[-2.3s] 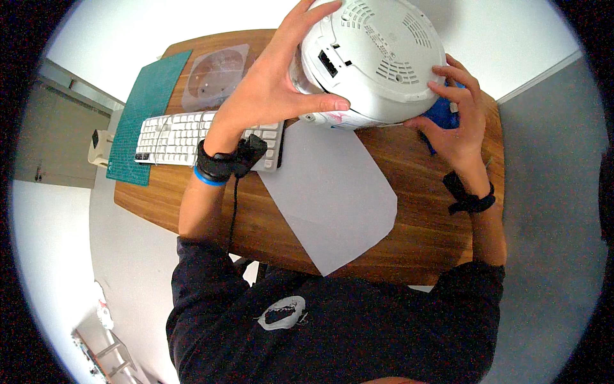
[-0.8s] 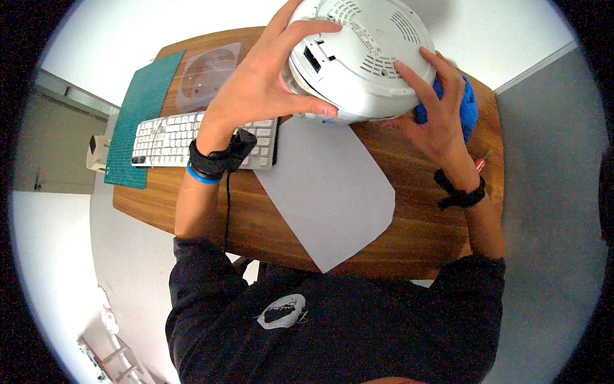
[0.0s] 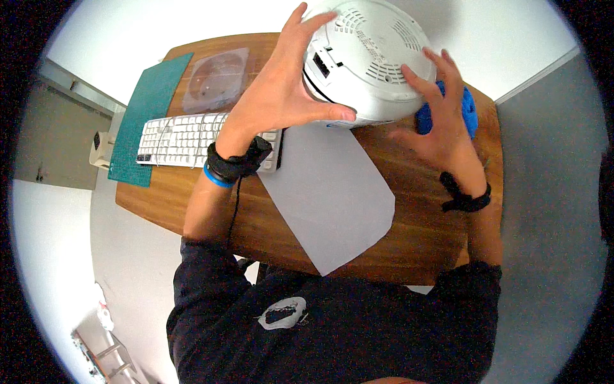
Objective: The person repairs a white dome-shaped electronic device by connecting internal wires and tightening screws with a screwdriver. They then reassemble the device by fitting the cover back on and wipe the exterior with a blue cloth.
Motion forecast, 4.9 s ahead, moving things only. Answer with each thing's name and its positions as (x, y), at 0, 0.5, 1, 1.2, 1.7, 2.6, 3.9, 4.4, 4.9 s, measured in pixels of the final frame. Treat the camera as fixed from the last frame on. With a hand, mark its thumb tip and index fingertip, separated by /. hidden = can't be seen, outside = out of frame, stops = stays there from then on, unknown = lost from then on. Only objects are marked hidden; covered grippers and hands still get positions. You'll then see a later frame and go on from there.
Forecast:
white rice cooker: (365, 61) (363, 61) (365, 59) (366, 59) (364, 59) (356, 57) (365, 61) (378, 72) (379, 74)
left hand: (347, 122)/(333, 10) (348, 121)/(313, 14) (349, 118)/(314, 14) (349, 120)/(314, 10) (349, 119)/(315, 11) (352, 114)/outside (334, 79)/(303, 22) (336, 125)/(325, 27) (335, 125)/(338, 36)
right hand: (389, 130)/(403, 66) (387, 112)/(379, 62) (385, 119)/(392, 78) (387, 118)/(401, 81) (385, 116)/(397, 82) (358, 101)/(348, 53) (416, 57)/(420, 40) (408, 111)/(435, 66) (399, 131)/(426, 70)

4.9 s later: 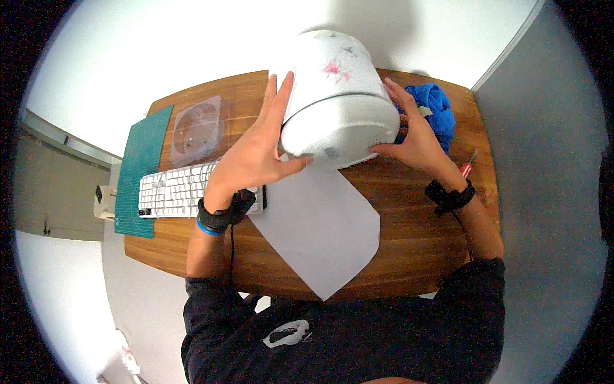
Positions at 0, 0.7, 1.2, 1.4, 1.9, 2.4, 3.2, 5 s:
white rice cooker: (338, 99) (334, 99) (333, 98) (328, 97) (318, 96) (308, 97) (286, 101) (321, 103)
left hand: (306, 160)/(288, 74) (313, 145)/(286, 57) (316, 143)/(306, 69) (308, 144)/(288, 70) (313, 138)/(309, 67) (297, 151)/(288, 73) (276, 160)/(238, 88) (289, 169)/(245, 94)
right hand: (372, 149)/(386, 81) (363, 147)/(380, 82) (363, 148)/(373, 82) (358, 145)/(364, 81) (339, 150)/(345, 79) (334, 154)/(338, 75) (316, 142)/(305, 79) (364, 157)/(379, 85)

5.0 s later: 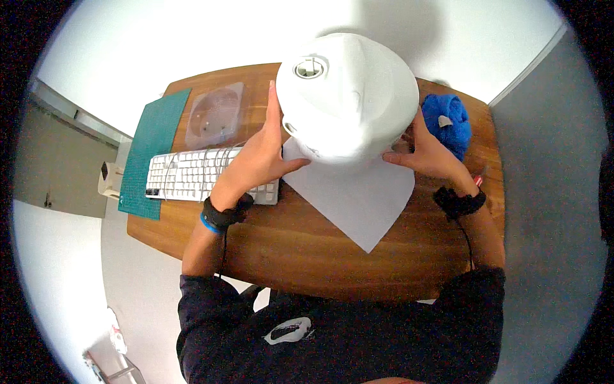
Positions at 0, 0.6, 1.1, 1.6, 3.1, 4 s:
white rice cooker: (347, 101) (347, 103) (347, 103) (347, 103) (347, 98) (336, 108)
blue cloth: (445, 125) (445, 125) (445, 125) (445, 125) (390, 67) (354, 128)
left hand: (308, 163)/(273, 83) (309, 155)/(279, 69) (348, 141)/(349, 83) (347, 142)/(346, 83) (350, 148)/(333, 79) (327, 126)/(297, 60)
right hand: (383, 159)/(404, 91) (438, 156)/(436, 117) (465, 199)/(472, 179) (420, 128)/(435, 90) (375, 54)/(375, 24) (366, 173)/(348, 138)

